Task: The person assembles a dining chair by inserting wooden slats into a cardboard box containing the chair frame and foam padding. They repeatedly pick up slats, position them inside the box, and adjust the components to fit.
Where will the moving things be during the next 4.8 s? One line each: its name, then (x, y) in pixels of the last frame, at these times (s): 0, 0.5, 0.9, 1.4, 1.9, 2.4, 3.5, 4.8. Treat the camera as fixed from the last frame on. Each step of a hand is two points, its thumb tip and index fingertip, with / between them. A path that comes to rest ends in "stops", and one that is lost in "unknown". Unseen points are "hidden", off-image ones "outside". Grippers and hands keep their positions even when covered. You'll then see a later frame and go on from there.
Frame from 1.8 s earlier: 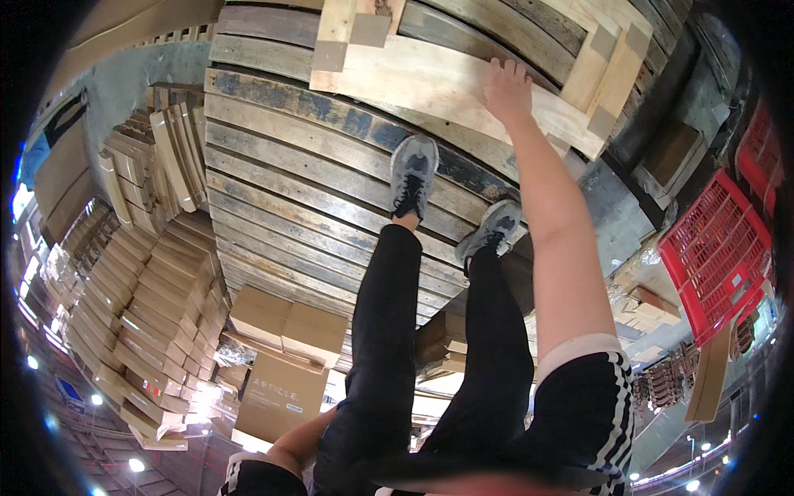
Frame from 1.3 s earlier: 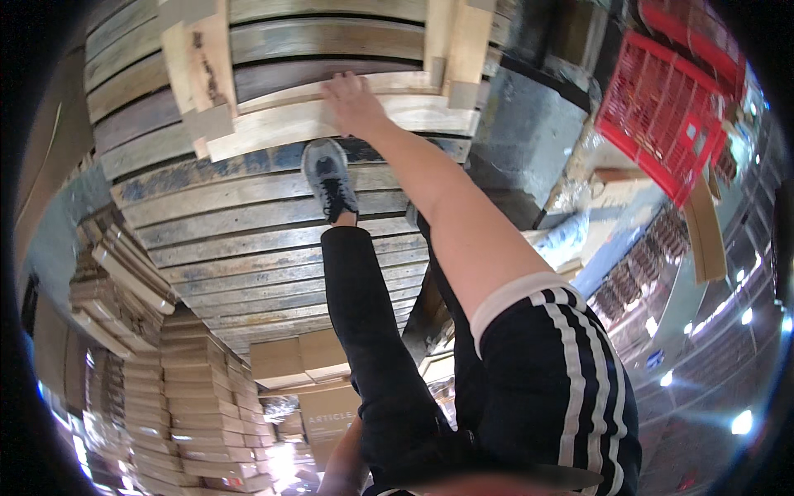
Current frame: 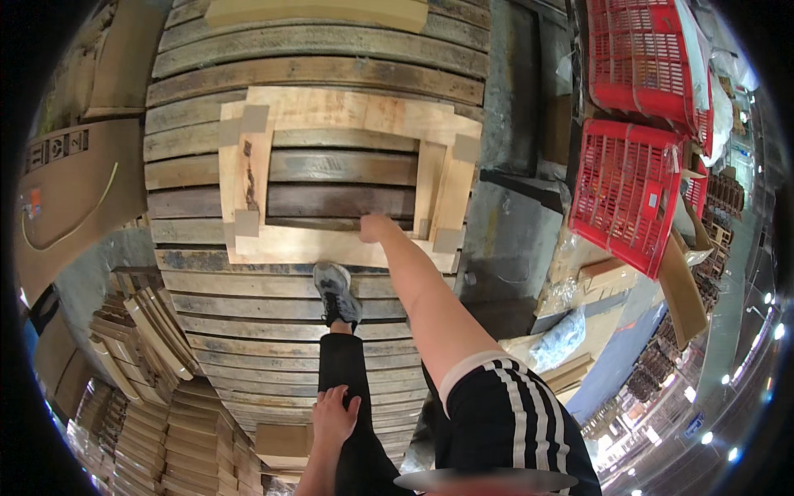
rectangular wooden frame: (347, 177) (346, 180) (413, 228) (582, 389) (555, 369) (561, 274) (566, 291) (566, 291)
left hand: (359, 400)/(346, 390) (339, 375)/(334, 370) (300, 397)/(302, 384) (245, 229)/(246, 225) (500, 403)/(482, 376) (409, 431)/(368, 407) (253, 178)/(257, 172) outside/(313, 20)
right hand: (364, 234)/(366, 227) (355, 215)/(374, 222) (539, 397)/(513, 388) outside (632, 436)/(627, 428) (642, 330)/(637, 334) (639, 228)/(630, 228) outside

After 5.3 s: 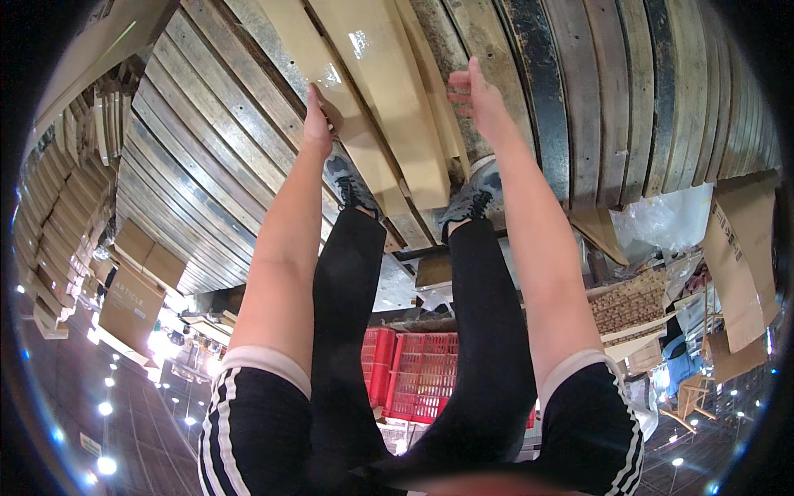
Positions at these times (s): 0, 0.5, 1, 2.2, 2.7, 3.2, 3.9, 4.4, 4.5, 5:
long cardboard spacer tube: (391, 87) (447, 87) hidden hidden (87, 443) (92, 406) (203, 397) (250, 353) (260, 339) (257, 343)
long cardboard spacer tube: (335, 99) (373, 117) hidden hidden hidden (95, 417) (188, 401) (256, 370) (262, 352) (263, 343)
left hand: (307, 87)/(330, 94) (333, 101)/(373, 104) unknown
right hand: (471, 62)/(451, 77) (446, 75)/(429, 82) (623, 270)/(331, 179) unknown

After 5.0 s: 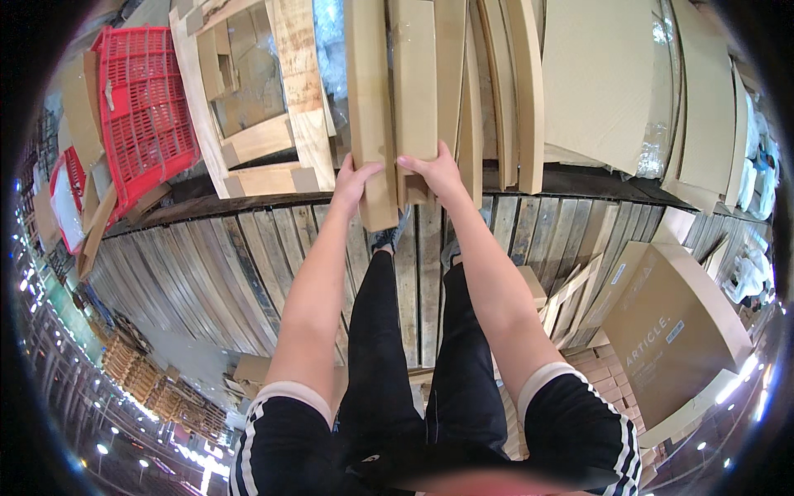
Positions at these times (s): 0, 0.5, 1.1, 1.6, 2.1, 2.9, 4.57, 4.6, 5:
long cardboard spacer tube: (416, 93) (444, 112) (416, 117) (518, 92) hidden (699, 447) hidden hidden (763, 219)
long cardboard spacer tube: (371, 99) (341, 97) (369, 99) (296, 90) (557, 283) (734, 381) (761, 284) (760, 276) (724, 194)
left hand: (380, 162)/(367, 150) (366, 159)/(335, 143) (387, 148)/(356, 130) (320, 202)/(324, 187) (684, 362)/(680, 333) (713, 382)/(710, 385) (750, 339)/(750, 321) (749, 334)/(749, 315) (727, 248)/(717, 226)
right hand: (401, 160)/(426, 142) (447, 163)/(466, 138) (409, 183)/(434, 161) (473, 314)/(519, 258) outside/(662, 487) (688, 429)/(688, 421) (758, 338)/(763, 313) (759, 335)/(764, 309) (752, 223)/(744, 204)

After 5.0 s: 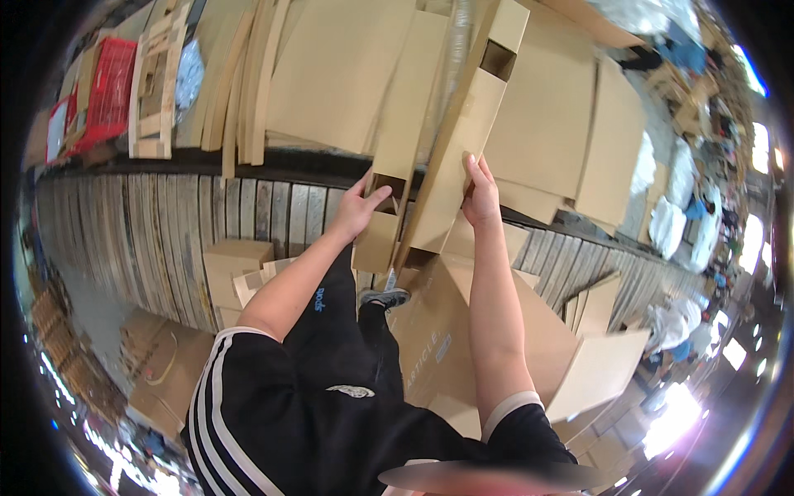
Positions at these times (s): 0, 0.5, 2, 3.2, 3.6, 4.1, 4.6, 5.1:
long cardboard spacer tube: (465, 136) (291, 114) (254, 74) stops
long cardboard spacer tube: (401, 136) (270, 131) (220, 110) stops
honeycomb cardboard sheet: (333, 68) (333, 68) (320, 45) (319, 35) (282, 20) (136, 92) (270, 69) (371, 66)
honeycomb cardboard sheet: (546, 109) (546, 109) (546, 109) (506, 132) (558, 117) (635, 170) (471, 207) (462, 86)
left hand: (388, 190)/(383, 171) (286, 169)/(277, 166) (330, 125)/(319, 120) (318, 119)/(307, 119) (232, 87)/(225, 81) unknown
right hand: (469, 161)/(466, 147) (307, 134)/(313, 122) (428, 150)/(435, 146) (479, 181)/(474, 178) (545, 171)/(545, 171) (643, 448)/(700, 419) (365, 472)/(424, 462) (256, 340)/(362, 305)

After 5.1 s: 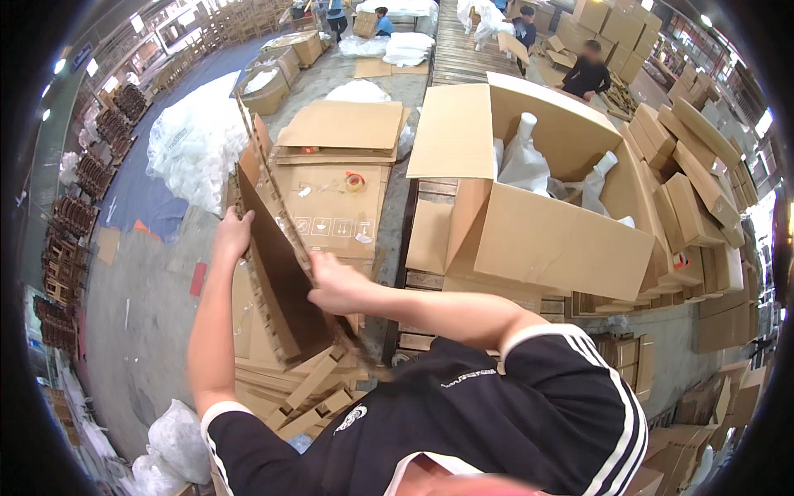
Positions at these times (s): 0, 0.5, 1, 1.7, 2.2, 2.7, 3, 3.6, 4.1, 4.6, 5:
honeycomb cardboard sheet: (275, 279) (216, 297) (419, 279) (571, 238) (562, 266) (573, 270) (583, 282) (570, 315) stops
honeycomb cardboard sheet: (298, 248) (277, 281) (454, 315) (558, 269) (577, 272) (586, 275) (566, 301) (720, 269) (604, 108) (633, 123) (563, 162)
left hand: (248, 217)/(238, 220) (225, 269)/(209, 235) (287, 348)/(352, 272) (559, 242)/(588, 237) (547, 263)/(566, 241) (576, 262)/(585, 253) (583, 265)/(592, 257) (667, 211)/(677, 200) (563, 20)/outside (562, 53)/(536, 33) (485, 158)/(470, 135)
right hand: (319, 292)/(317, 262) (314, 351)/(303, 328) (415, 361)/(410, 352) (519, 264)/(521, 259) (602, 286)/(619, 281) (611, 285)/(617, 270) (587, 310)/(588, 305) unknown

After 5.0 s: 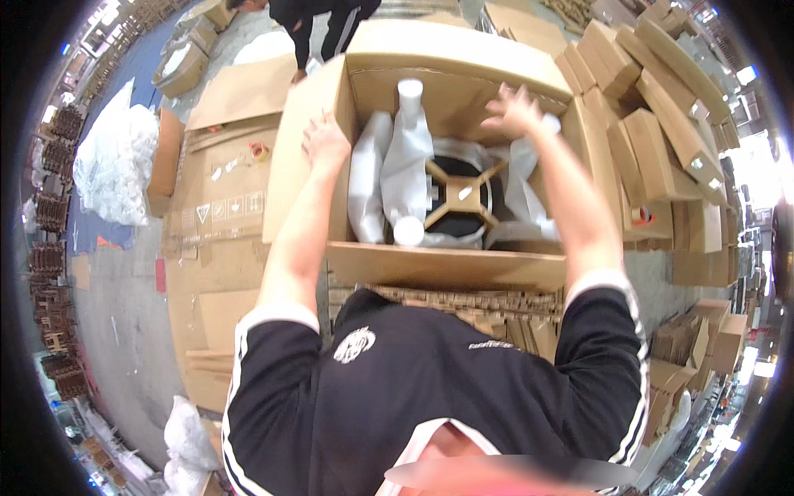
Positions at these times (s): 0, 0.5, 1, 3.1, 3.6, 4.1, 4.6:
honeycomb cardboard sheet: (453, 304) (453, 304) (520, 308) (530, 148) (466, 261) (470, 304) (484, 306)
left hand: (340, 131)/(319, 108) (393, 144)/(390, 123) (494, 324)/(502, 316) (356, 277)/(329, 217) (332, 301)/(305, 275) (425, 329)/(414, 293) (450, 367)/(456, 347)
right hand: (493, 128)/(498, 102) (606, 320)/(606, 315) (595, 331)/(597, 335) (673, 262)/(670, 250) (646, 272)/(652, 262) (531, 289)/(548, 272) (549, 360)/(558, 351)

